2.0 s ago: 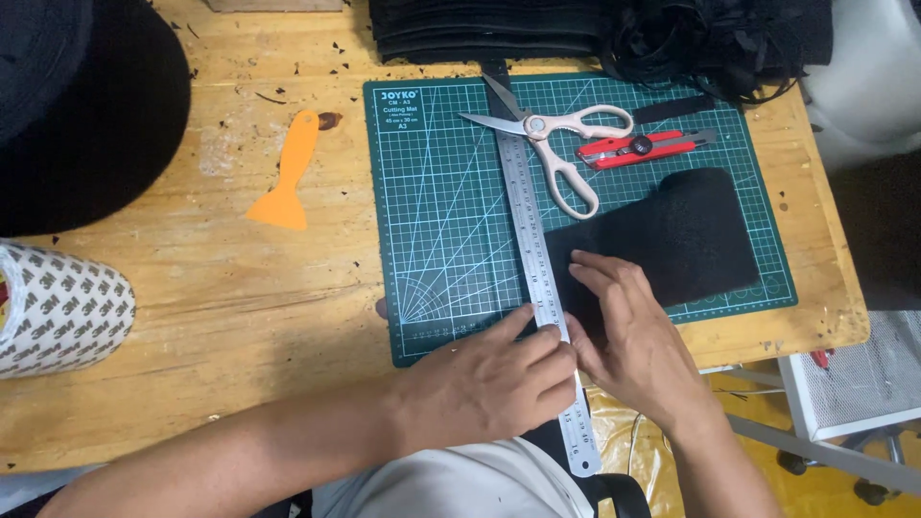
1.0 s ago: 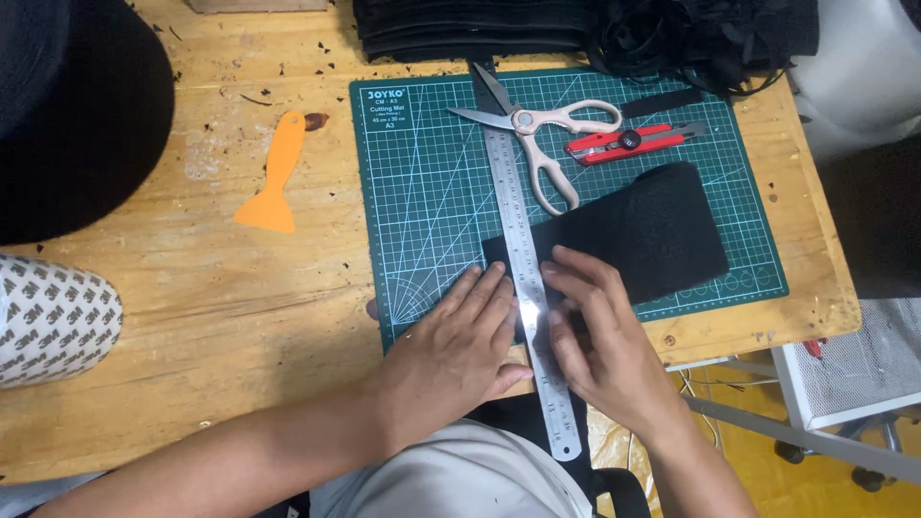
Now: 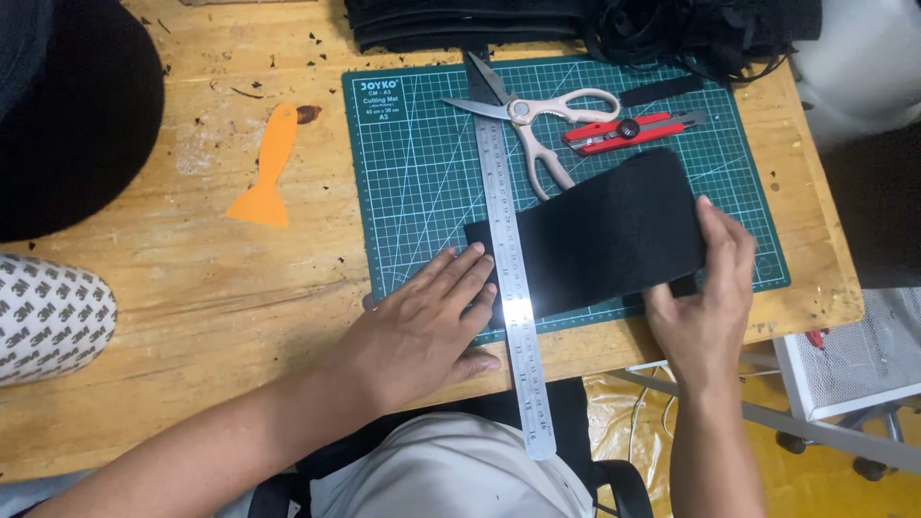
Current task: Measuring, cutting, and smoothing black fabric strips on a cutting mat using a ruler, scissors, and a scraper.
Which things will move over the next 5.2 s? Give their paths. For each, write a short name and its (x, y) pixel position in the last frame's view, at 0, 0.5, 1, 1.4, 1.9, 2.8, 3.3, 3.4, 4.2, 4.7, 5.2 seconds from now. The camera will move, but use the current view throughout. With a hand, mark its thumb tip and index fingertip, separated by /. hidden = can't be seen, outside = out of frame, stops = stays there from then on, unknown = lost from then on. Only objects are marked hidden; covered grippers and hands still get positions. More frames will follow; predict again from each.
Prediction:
steel ruler: (507, 253) (482, 251) (472, 252) (465, 250) (466, 249) (455, 250) (450, 239) (450, 240) (424, 257) stops
wide black fabric strip: (593, 242) (588, 246) (577, 250) (591, 251) (595, 248) (589, 254) (573, 258) (570, 260) (544, 270) stops
left hand: (498, 362)/(492, 287) (465, 346)/(457, 290) (458, 349)/(443, 299) (455, 342)/(439, 298) (457, 342)/(434, 306) (416, 314)/(438, 292) (384, 315)/(436, 294) (392, 320)/(432, 296) (380, 305)/(371, 323) (389, 307)/(385, 301) (391, 318)/(385, 299)
right hand: (657, 262)/(701, 201) (676, 288)/(681, 230) (681, 263)/(727, 216) (713, 295)/(729, 214) (557, 327)/(562, 267) (486, 351)/(461, 308) (469, 345)/(463, 311) (467, 345)/(464, 311) (473, 330)/(458, 300) stops

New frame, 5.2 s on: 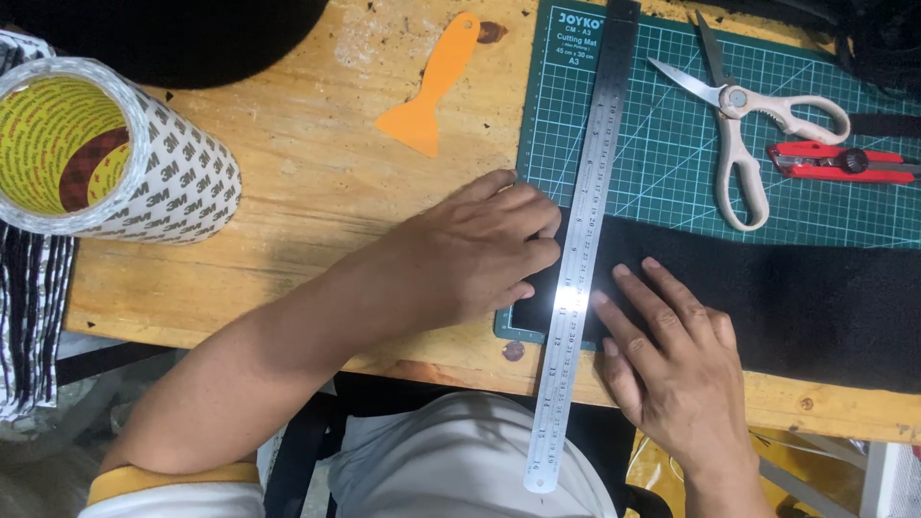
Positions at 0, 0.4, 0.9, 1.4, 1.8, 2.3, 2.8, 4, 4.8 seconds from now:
left hand: (521, 293)/(527, 272) (531, 329)/(535, 264) (523, 332)/(521, 288) (512, 298)/(528, 276) (520, 299)/(503, 289) (528, 326)/(536, 268) (533, 320)/(538, 270) (537, 325)/(547, 265) (534, 325)/(548, 262)
right hand: (606, 340)/(596, 295) (604, 339)/(591, 302) (604, 338)/(595, 301) (602, 338)/(595, 302) (602, 336)/(596, 301) (608, 338)/(600, 302) (690, 340)/(686, 300) (896, 391)/outside (920, 364)/outside

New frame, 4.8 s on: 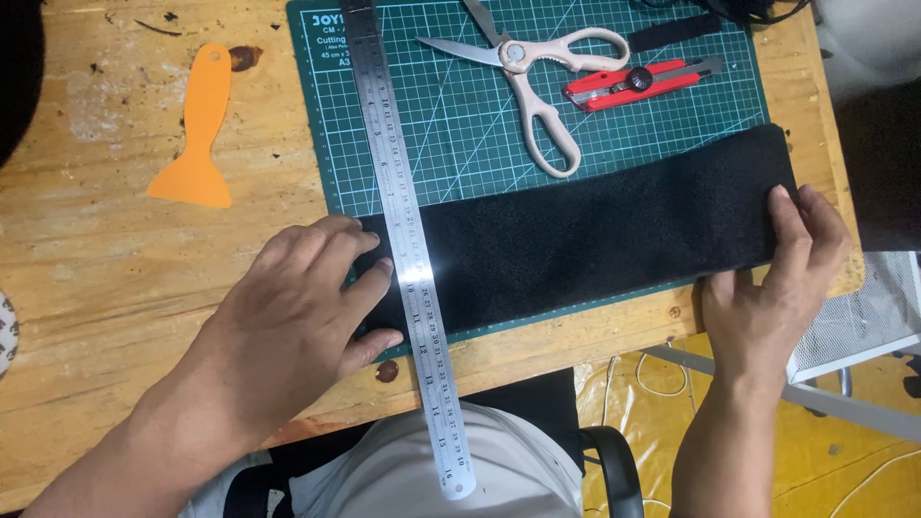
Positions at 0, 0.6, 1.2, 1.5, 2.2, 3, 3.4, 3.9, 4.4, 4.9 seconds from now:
steel ruler: (407, 235) (408, 236) (398, 245) (399, 249) (403, 249) (399, 253) (410, 246) (418, 241) stops
wide black fabric strip: (573, 242) (585, 242) (571, 247) (571, 246) (588, 246) (585, 243) (588, 238) (590, 234) (597, 227) (590, 236)
beige-handled scissors: (527, 63) (527, 63) (521, 62) (539, 32) (549, 13) stops
red utility knife: (639, 82) (639, 82) (637, 82) (647, 77) (658, 67) stops
left hand: (396, 337)/(381, 273) (398, 338)/(386, 273) (394, 335)/(377, 282) (394, 335)/(374, 288) (395, 335)/(375, 288) (400, 337)/(370, 290) (408, 324)/(380, 272) (414, 309)/(395, 246) (382, 256)/(323, 291) (334, 229)/(340, 211)
right hand: (740, 246)/(775, 193) (534, 329)/(527, 262) (572, 149)/(589, 155) (605, 100)/(619, 109) (499, 276)/(491, 229) (416, 378)/(401, 316) (424, 370)/(416, 305) (455, 348)/(450, 285) (562, 282)/(566, 264) (520, 286)/(530, 258)

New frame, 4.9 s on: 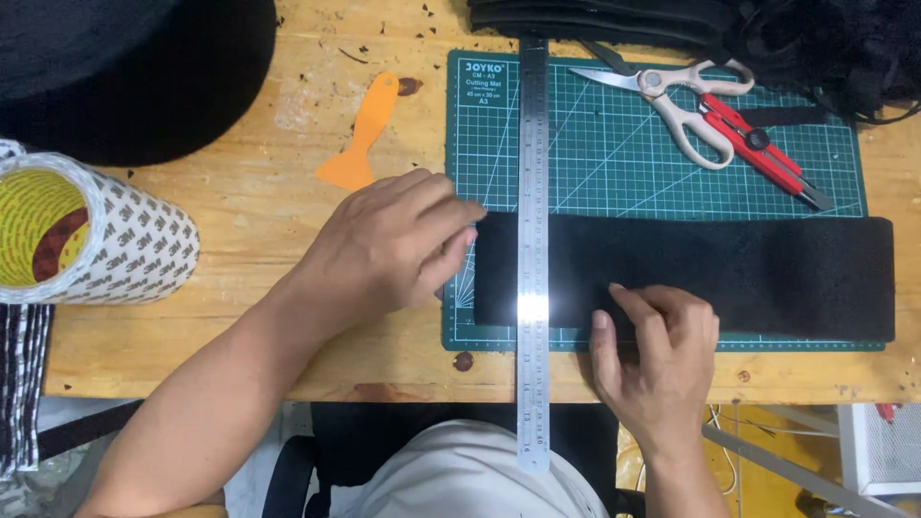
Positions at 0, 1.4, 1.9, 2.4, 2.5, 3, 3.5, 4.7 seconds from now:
wide black fabric strip: (682, 276) (679, 278) (699, 275) (700, 275) (702, 273) (706, 270) (715, 269) (703, 274)
left hand: (466, 228)/(474, 215) (494, 312)/(505, 284) (510, 313)/(521, 278) (517, 293)/(470, 304) (517, 288)/(471, 303) (533, 305)/(493, 303) (495, 322)/(487, 311) (517, 280)/(510, 262)
right hand: (600, 314)/(616, 290) (494, 462)/(495, 384) (561, 486)/(543, 378) (635, 327)/(623, 311) (640, 323)/(626, 309) (629, 331)/(633, 331) (702, 304)/(694, 297) (657, 105)/(670, 85)

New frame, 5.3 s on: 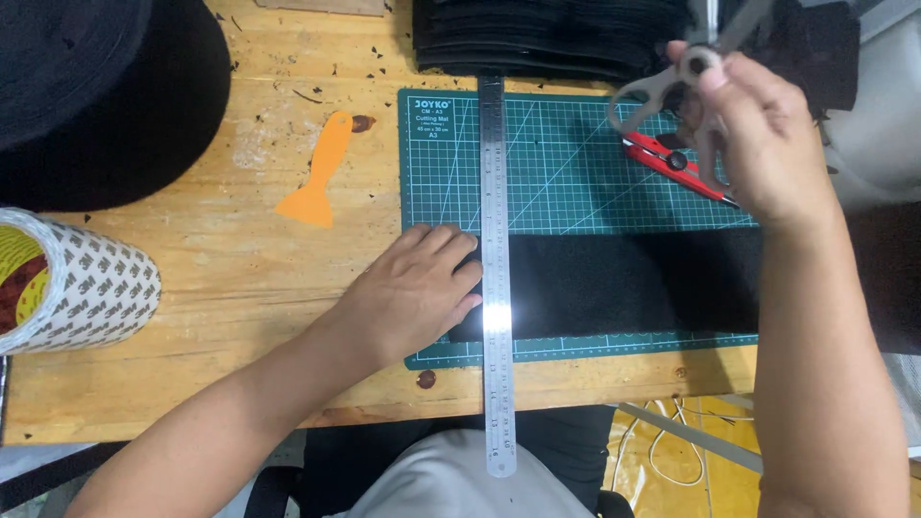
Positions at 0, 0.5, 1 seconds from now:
beige-handled scissors: (696, 72) (738, 80) (671, 143)
red utility knife: (679, 165) (679, 165) (658, 124)
right hand: (711, 70)/(671, 64) (713, 97)/(727, 102) (676, 146)/(680, 121)

